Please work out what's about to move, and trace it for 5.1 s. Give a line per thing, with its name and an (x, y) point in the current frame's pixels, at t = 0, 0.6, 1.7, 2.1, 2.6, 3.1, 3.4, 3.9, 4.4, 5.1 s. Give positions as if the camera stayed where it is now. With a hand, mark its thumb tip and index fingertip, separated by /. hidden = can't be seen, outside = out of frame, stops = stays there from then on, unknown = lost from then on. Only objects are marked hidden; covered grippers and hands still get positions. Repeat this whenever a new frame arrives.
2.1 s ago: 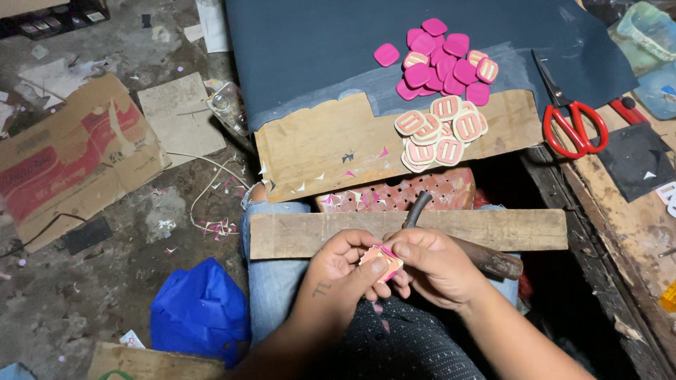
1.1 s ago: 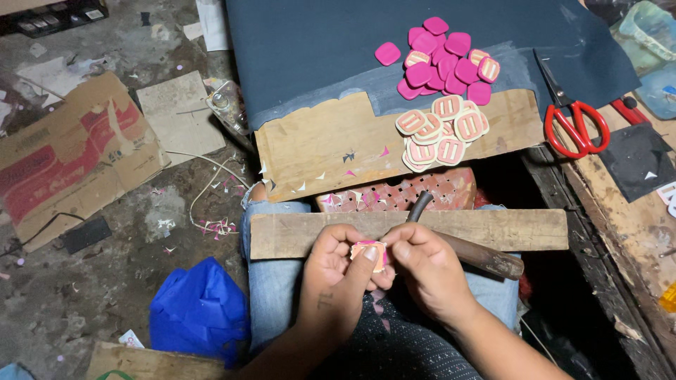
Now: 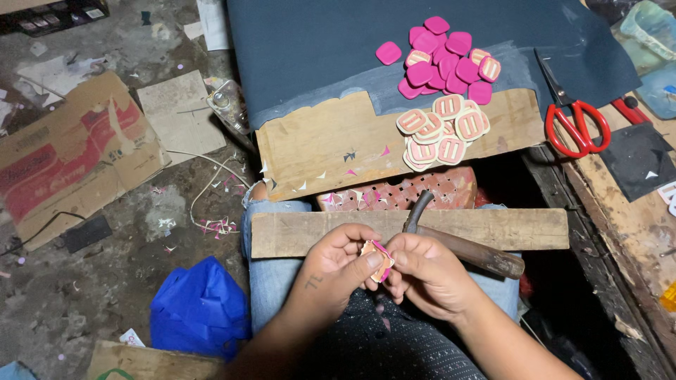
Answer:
pink and cream buckle piece: (377, 261) (374, 262) (370, 265) (370, 258) (372, 263) (367, 261) (361, 257) (298, 236) (274, 235) (283, 228)
wooden-handled hammer: (461, 248) (461, 248) (461, 248) (461, 248) (461, 248) (461, 248) (461, 248) (460, 244) (465, 244) (401, 193)
left hand: (376, 256)/(378, 237) (380, 267)/(376, 251) (371, 257)/(374, 260) (369, 255)/(377, 242) (374, 264)/(384, 255) (376, 263)/(377, 256) (366, 254)/(370, 244) (295, 235)/(292, 223) (269, 237)/(267, 223) (277, 229)/(274, 219)
right hand: (400, 252)/(391, 260) (391, 260)/(387, 267) (390, 254)/(378, 262) (393, 256)/(381, 254) (392, 263)/(386, 264) (391, 263)/(383, 265) (384, 256)/(378, 255) (485, 276)/(478, 232) (518, 282)/(481, 233) (386, 230)/(389, 220)

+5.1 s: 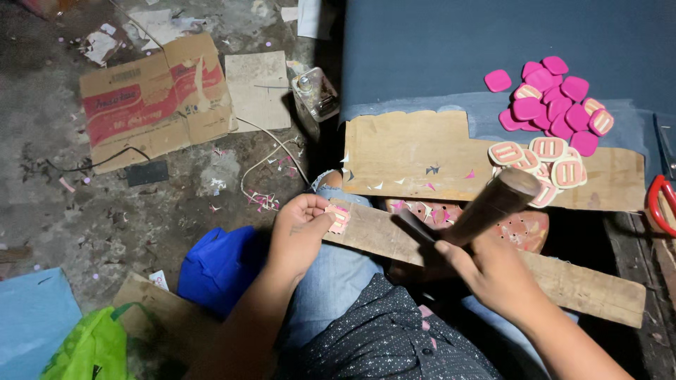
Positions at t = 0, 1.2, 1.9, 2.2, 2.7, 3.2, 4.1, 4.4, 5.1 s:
wooden-handled hammer: (473, 218) (345, 158) (356, 175) (355, 160) (361, 181) (350, 163) (350, 166) (362, 185) (341, 160)
right hand: (443, 250)/(446, 241) (358, 210)/(366, 189) (369, 223)/(375, 201) (361, 213)/(368, 192) (370, 229)/(377, 207) (358, 217)/(369, 203) (360, 218)/(360, 203) (363, 228)/(364, 210) (350, 211)/(357, 198)

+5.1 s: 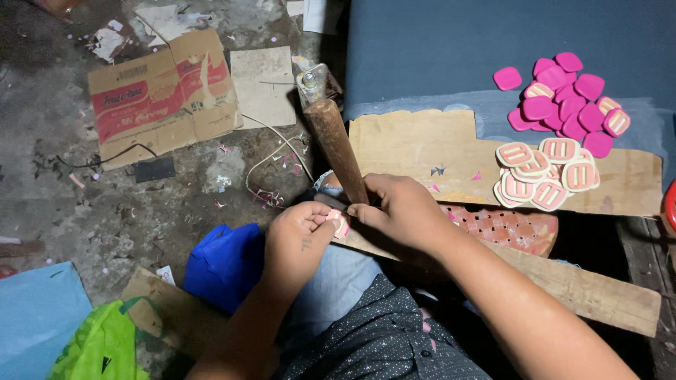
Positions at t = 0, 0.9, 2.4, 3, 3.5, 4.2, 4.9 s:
wooden-handled hammer: (343, 161) (341, 176) (362, 191) (350, 185) (355, 172) (353, 172) (363, 180)
right hand: (352, 213)/(360, 199) (365, 222)/(373, 207) (367, 235)/(372, 218) (366, 229)/(365, 209) (364, 222)/(367, 206) (363, 224)/(369, 207) (367, 229)/(370, 212)

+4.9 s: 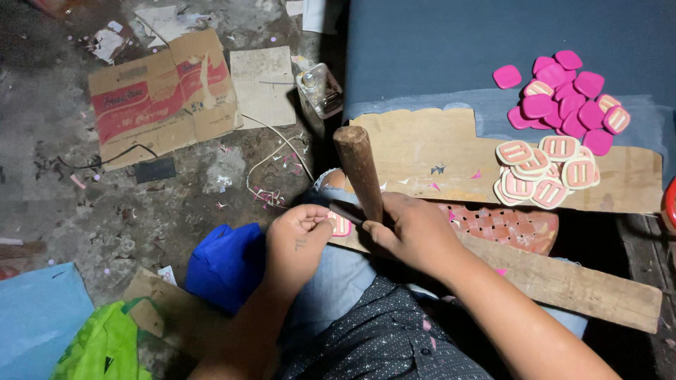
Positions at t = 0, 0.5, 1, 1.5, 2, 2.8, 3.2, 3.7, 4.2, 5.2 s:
pink and cream buckle piece: (338, 224) (339, 225) (340, 227) (337, 229) (340, 229) (390, 247) (415, 247) (422, 251) stops
wooden-handled hammer: (363, 179) (361, 177) (354, 173) (361, 183) (343, 189) (573, 288) (569, 313) (548, 325) (479, 268) (467, 276)
left hand: (330, 220)/(332, 215) (331, 221)/(332, 220) (326, 220)/(328, 217) (336, 227)/(332, 221) (337, 227)/(334, 223) (381, 243)/(382, 239) (414, 252)/(412, 244) (421, 273)/(422, 255) (417, 270)/(422, 254) (422, 269)/(420, 259)
right hand: (367, 228)/(370, 211) (370, 225)/(372, 210) (367, 222)/(370, 208) (369, 230)/(371, 212) (367, 229)/(375, 212) (495, 262)/(506, 236) (516, 299)/(510, 260) (524, 327)/(530, 256) (476, 276)/(472, 251) (455, 286)/(457, 260)

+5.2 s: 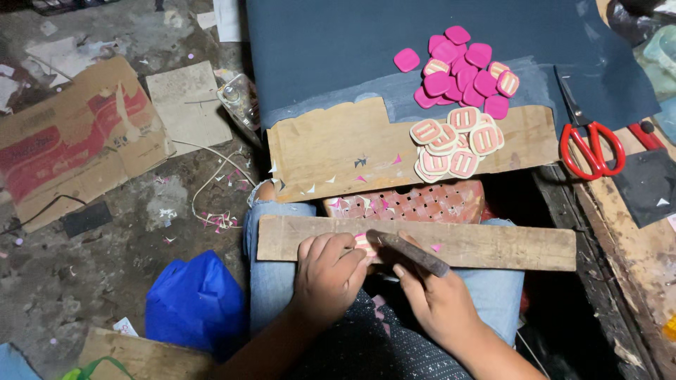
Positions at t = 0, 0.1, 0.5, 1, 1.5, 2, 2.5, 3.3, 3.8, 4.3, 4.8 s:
wooden-handled hammer: (412, 259) (418, 256) (419, 253) (431, 234) (415, 238) (435, 243) (403, 244) (417, 235) (405, 241) (381, 245) (410, 237)
left hand: (369, 262)/(365, 253) (377, 265)/(365, 252) (370, 258)/(365, 246) (365, 261)/(364, 252) (362, 261)/(364, 252) (360, 265)/(364, 253) (363, 265)/(365, 253) (368, 268)/(363, 251) (354, 270)/(367, 252) (356, 271)/(358, 261) (374, 264)/(365, 250)
right hand: (402, 271)/(400, 245) (403, 274)/(401, 248) (410, 268)/(414, 261) (412, 252)/(411, 241) (410, 262)/(411, 246) (426, 266)/(422, 242) (404, 271)/(405, 254) (413, 261)/(414, 248) (404, 268)/(409, 255) (391, 264)/(383, 231) (404, 260)/(406, 246)

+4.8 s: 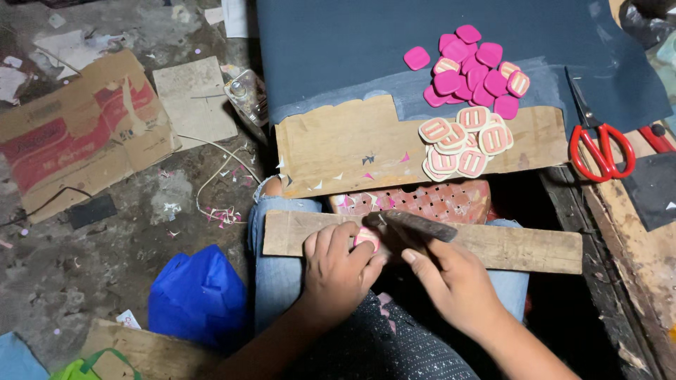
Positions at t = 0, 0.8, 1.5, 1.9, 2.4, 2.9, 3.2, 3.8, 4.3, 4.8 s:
pink and cream buckle piece: (367, 240) (360, 235) (355, 232) (370, 240) (366, 233) (367, 244) (358, 226) (360, 229) (351, 225) (369, 244)
wooden-handled hammer: (416, 235) (394, 251) (450, 276) (456, 272) (451, 272) (464, 271) (458, 268) (443, 272) (448, 270) (469, 271)
left hand: (379, 261)/(371, 248) (367, 265)/(372, 255) (356, 232)/(360, 221) (368, 240)/(375, 235) (369, 235)/(371, 228) (372, 242)/(374, 236) (361, 233)/(357, 215) (361, 227)/(357, 217) (350, 230)/(347, 212) (373, 244)/(377, 237)
right hand: (410, 258)/(411, 244) (399, 271)/(397, 237) (447, 248)/(431, 242) (452, 246)/(432, 231) (451, 245)/(435, 227) (454, 251)/(435, 230) (454, 237)/(434, 224) (437, 249)/(422, 234) (443, 254)/(430, 235) (463, 242)/(442, 233)

